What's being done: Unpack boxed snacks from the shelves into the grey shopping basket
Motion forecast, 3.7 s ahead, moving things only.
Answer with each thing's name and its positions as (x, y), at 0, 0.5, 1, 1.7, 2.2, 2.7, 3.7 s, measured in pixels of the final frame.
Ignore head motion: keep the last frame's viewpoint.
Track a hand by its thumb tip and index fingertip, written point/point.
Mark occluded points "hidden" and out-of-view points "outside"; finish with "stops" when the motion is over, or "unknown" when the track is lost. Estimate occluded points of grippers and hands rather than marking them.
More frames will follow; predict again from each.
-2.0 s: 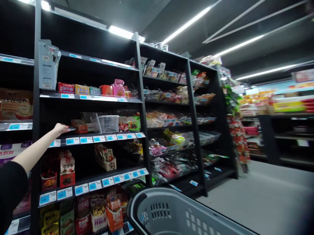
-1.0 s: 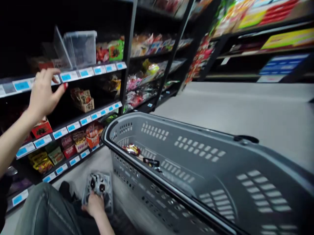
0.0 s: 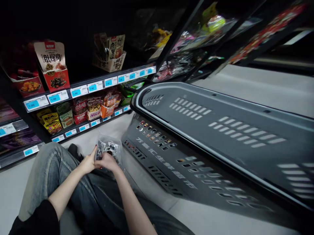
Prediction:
left hand: (99, 166)/(95, 145) (99, 166)/(95, 146) (99, 167)/(101, 155) stops

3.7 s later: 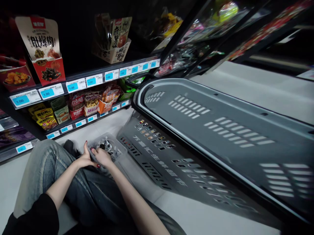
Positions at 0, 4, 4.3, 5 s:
clear plastic snack tub: (107, 150) (117, 161) stops
right hand: (92, 149)/(95, 153) (131, 144)/(128, 146) (115, 151)/(116, 150) (110, 149)/(107, 144)

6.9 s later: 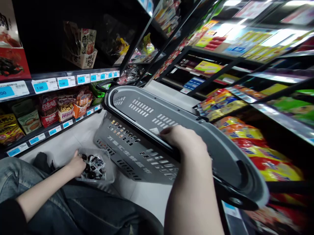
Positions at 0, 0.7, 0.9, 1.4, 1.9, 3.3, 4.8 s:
left hand: (80, 172)/(82, 175) (83, 152)/(80, 155) (86, 153)/(83, 156) (88, 164)/(91, 159) (85, 168)/(87, 167) (95, 170)/(96, 167) (84, 173)/(86, 172)
right hand: (150, 127)/(158, 133) (94, 162)/(92, 164) (93, 164)/(93, 167) (103, 169)/(97, 167) unknown

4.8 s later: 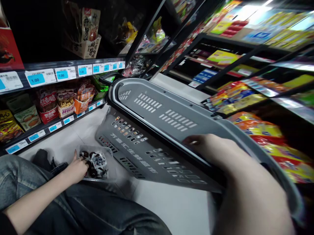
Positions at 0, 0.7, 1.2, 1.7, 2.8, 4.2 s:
braised egg packet: hidden hidden (94, 152) (89, 166) hidden hidden
left hand: (86, 171)/(88, 170) (85, 166)/(88, 162) (93, 159)/(94, 156) (85, 153)/(88, 152) (86, 157)/(89, 153) (92, 156)/(86, 157)
right hand: (185, 142)/(187, 144) (97, 162)/(96, 158) (98, 149)/(95, 153) (98, 161)/(96, 165) unknown

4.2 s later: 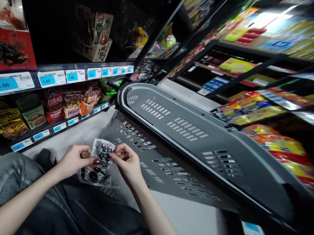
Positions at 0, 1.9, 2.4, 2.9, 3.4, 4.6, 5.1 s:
braised egg packet: hidden hidden hidden (95, 168) (103, 165) hidden hidden
left hand: (98, 160)/(92, 161) (96, 158)/(96, 158) (94, 157)/(96, 158) (93, 176)/(96, 165) (101, 170)/(96, 178) (95, 156)/(98, 156) (95, 157)/(97, 156)
right hand: (108, 153)/(115, 153) (203, 131)/(199, 142) (98, 160)/(95, 160) (97, 163)/(97, 163) (109, 156)/(104, 154) unknown

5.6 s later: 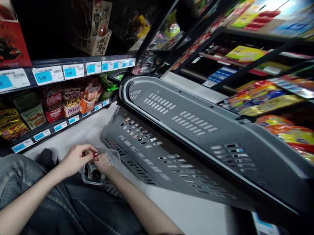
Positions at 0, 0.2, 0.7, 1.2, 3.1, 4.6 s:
braised egg packet: hidden (99, 154) (103, 154) (106, 155) hidden hidden
braised egg packet: hidden hidden hidden hidden (91, 156) (105, 166)
left hand: (95, 155)/(99, 155) (92, 151)/(95, 151) (101, 164)/(100, 163) (95, 158)/(97, 159) (82, 155)/(78, 151) (102, 178)/(99, 181)

